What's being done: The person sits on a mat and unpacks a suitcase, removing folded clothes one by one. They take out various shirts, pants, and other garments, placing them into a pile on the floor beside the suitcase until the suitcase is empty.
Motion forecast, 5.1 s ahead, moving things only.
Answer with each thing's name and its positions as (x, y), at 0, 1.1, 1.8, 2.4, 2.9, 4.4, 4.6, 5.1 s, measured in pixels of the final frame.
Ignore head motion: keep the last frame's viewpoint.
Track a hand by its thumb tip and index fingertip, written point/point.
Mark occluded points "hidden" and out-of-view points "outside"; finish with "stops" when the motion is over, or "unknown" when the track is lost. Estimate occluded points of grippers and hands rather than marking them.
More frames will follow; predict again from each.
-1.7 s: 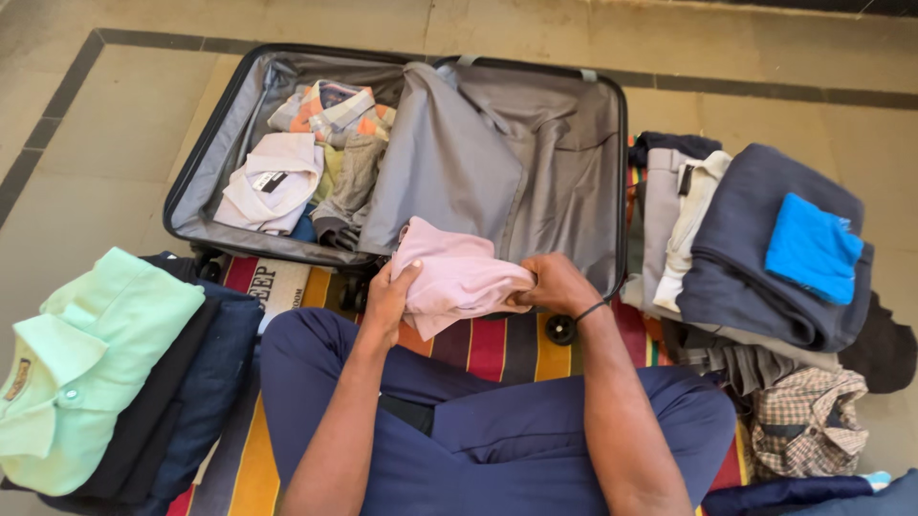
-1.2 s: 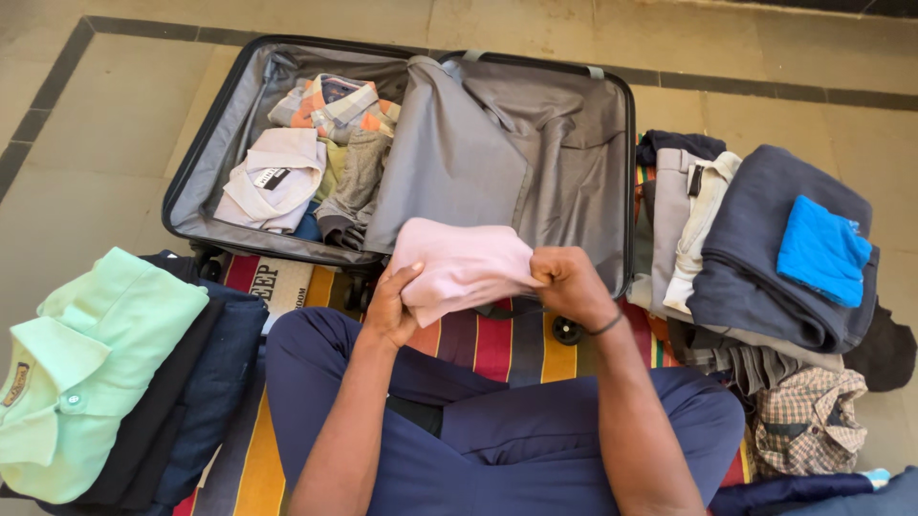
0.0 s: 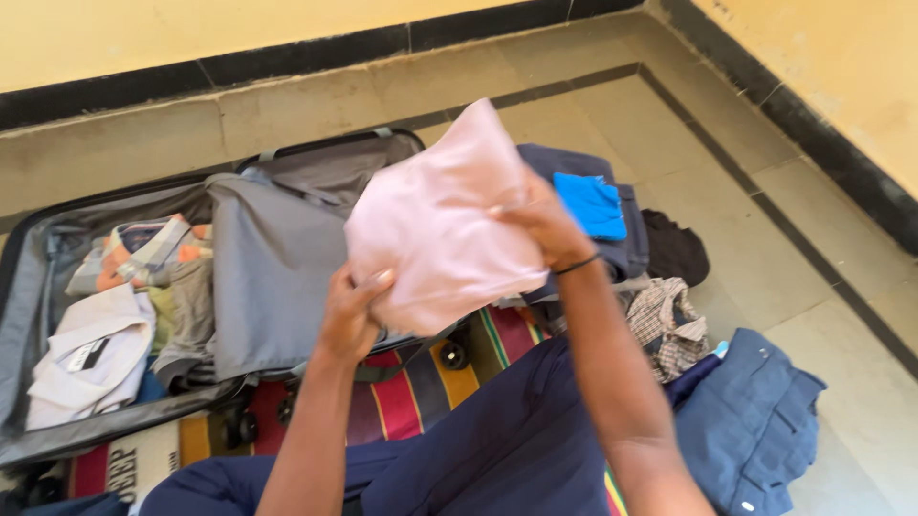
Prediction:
pink folded garment: (442, 229) (550, 185) (587, 196) stops
white collared shirt: (90, 355) (90, 355) (90, 355) (47, 342) (86, 313) (146, 369) (143, 367) (212, 327)
left hand: (388, 276)/(394, 249) (310, 306)/(311, 291) (1, 412)/(5, 407) outside/(13, 407) (24, 358)/(62, 312) (146, 309)/(181, 269) (147, 310)/(181, 272) (156, 323)/(180, 287)
right hand: (491, 214)/(481, 168) (517, 205)/(531, 167) (128, 293)/(132, 286) (61, 326)/(70, 319) (107, 281)/(101, 269) (185, 439)/(127, 423) (167, 453)/(136, 441) (257, 312)/(251, 303)

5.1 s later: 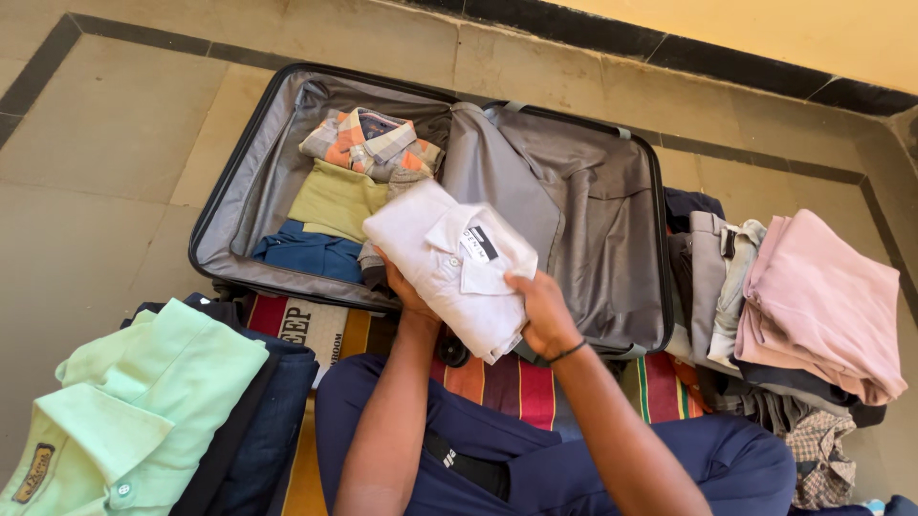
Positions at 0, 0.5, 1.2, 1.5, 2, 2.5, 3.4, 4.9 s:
white collared shirt: (456, 265) (439, 270) (519, 284) (584, 276) (877, 244) (856, 300) (832, 296) hidden
gray knit garment: (402, 183) (402, 183) (402, 183) (402, 183) (402, 183) (402, 183) (402, 183) (393, 247)
left hand: (404, 235)/(431, 211) (424, 256)/(444, 238) (444, 264)/(459, 235) (513, 246)/(506, 218) (816, 182)/(807, 158) (848, 303)/(830, 260) (555, 266)/(553, 250) (301, 237)/(319, 231)
right hand: (505, 274)/(495, 260) (491, 295)/(504, 276) (578, 293)/(571, 286) (663, 303)/(643, 273) (915, 314)/outside (905, 336)/outside (822, 275)/(855, 237) (395, 214)/(372, 212)

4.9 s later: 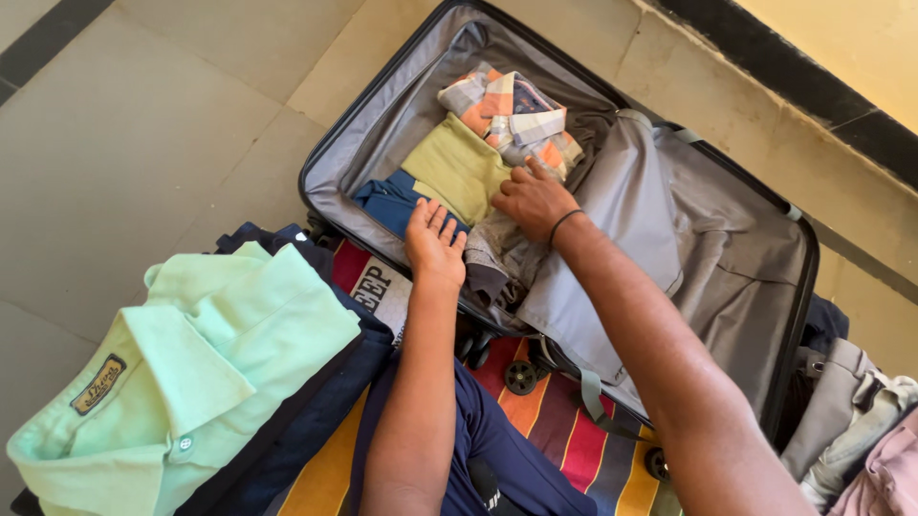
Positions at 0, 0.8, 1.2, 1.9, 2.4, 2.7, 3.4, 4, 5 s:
gray knit garment: (502, 247) (526, 229) (618, 247) (608, 301) (621, 317) (737, 492) (673, 449) (708, 416) (697, 434)
left hand: (418, 204)/(432, 200) (412, 205)/(443, 197) (483, 205)/(549, 218) (586, 288)/(587, 275) (594, 292)/(603, 287) (695, 398)/(705, 395) (630, 378)/(654, 388) (665, 393)/(676, 380) (666, 400)/(681, 392)
right hand: (521, 215)/(497, 203) (578, 215)/(549, 194) (663, 244)/(634, 224) (645, 302)/(612, 291) (661, 331)/(666, 284) (796, 465)/(796, 466) (740, 449)/(741, 424) (768, 450)/(732, 421) (712, 452)/(728, 408)

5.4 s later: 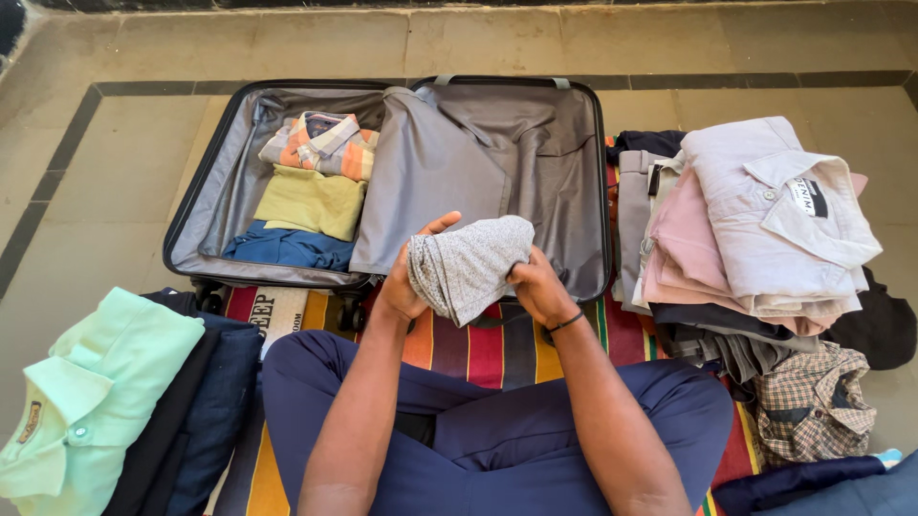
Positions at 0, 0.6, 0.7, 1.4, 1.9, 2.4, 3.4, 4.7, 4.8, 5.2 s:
gray knit garment: (469, 265) (463, 254) (465, 261) (490, 262) (565, 214) outside (848, 181) stops
olive green folded garment: (311, 201) (311, 201) (311, 201) (311, 201) (311, 201) (311, 201) (311, 201) (311, 181) (316, 188) (363, 202)
left hand: (416, 241)/(455, 218) (450, 266)/(439, 231) (450, 272)/(436, 229) (444, 267)/(446, 245) (437, 249)/(447, 230) (445, 247)/(459, 240) (299, 216)/(315, 207) (240, 214)/(281, 190) (240, 211)/(274, 187) (285, 218)/(314, 191)
right hand: (512, 275)/(494, 235) (501, 270)/(500, 234) (493, 274)/(495, 238) (502, 266)/(491, 234) (598, 223)/(592, 182) (880, 184)/outside (560, 196)/(579, 133) (321, 173)/(311, 162) (336, 184)/(328, 172) (403, 213)/(389, 199)

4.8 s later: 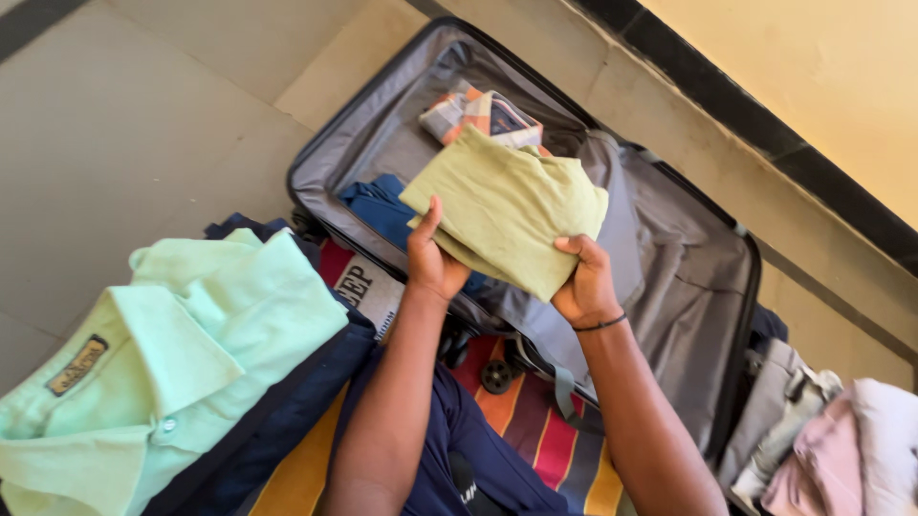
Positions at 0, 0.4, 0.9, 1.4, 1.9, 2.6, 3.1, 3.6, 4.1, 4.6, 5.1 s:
olive green folded garment: (506, 209) (549, 258) (694, 411) outside outside outside stops
teal blue folded garment: (382, 208) (382, 208) (382, 208) (382, 208) (382, 208) (382, 208) (382, 208) (436, 226) (521, 205) (775, 373) outside
left hand: (428, 196)/(460, 178) (486, 245)/(518, 224) (687, 401)/(717, 376) outside outside/(900, 427) (628, 286)/(632, 281) (365, 178)/(369, 173) (368, 175)/(372, 169) (484, 194)/(493, 186) (890, 415)/(880, 387) outside
right hand: (560, 242)/(538, 207) (635, 334)/(600, 288) (807, 513)/(783, 451) outside outside (882, 424)/(899, 401) (481, 233)/(482, 215) (441, 229)/(444, 230) (565, 232)/(551, 201) outside outside

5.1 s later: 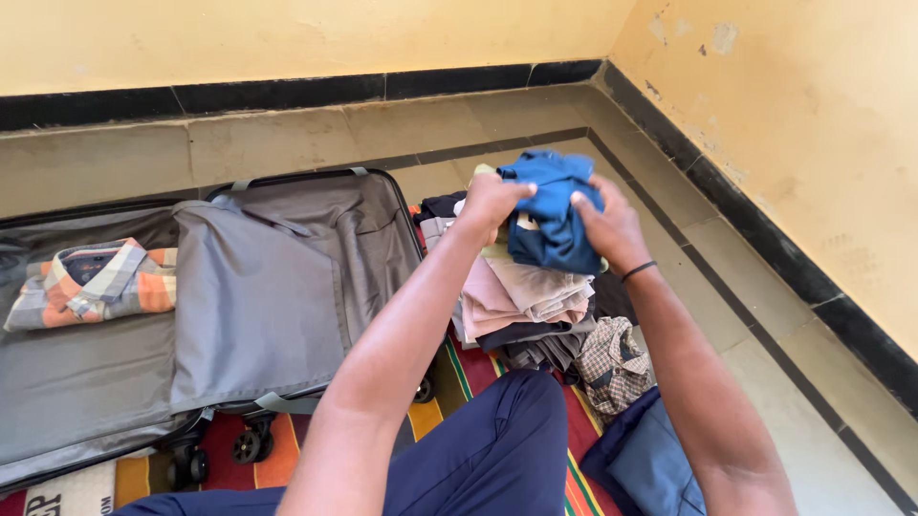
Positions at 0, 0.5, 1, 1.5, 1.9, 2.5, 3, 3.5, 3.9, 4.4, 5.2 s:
orange and gray plaid shirt: (93, 284) (93, 284) (93, 284) (93, 284) (156, 268) (202, 306) (304, 337) (282, 377) (256, 444) (366, 368) (600, 178)
left hand: (538, 183)/(534, 184) (500, 202)/(491, 208) (101, 374)/(111, 363) (22, 395)/(45, 381) (23, 386)/(46, 374) outside/(19, 336) (97, 450)/(167, 363) (106, 506)/(160, 417) (146, 483)/(192, 419) (267, 433)/(278, 405) (542, 174)/(535, 150)
right hand: (580, 195)/(591, 176) (594, 198)/(610, 185) (270, 292)/(260, 279) (137, 298)/(159, 293) (128, 281)/(153, 276) (158, 325)/(148, 299) (316, 398)/(336, 316) (307, 515)/(309, 508) outside/(316, 504) (402, 326)/(380, 312) (691, 157)/(679, 150)

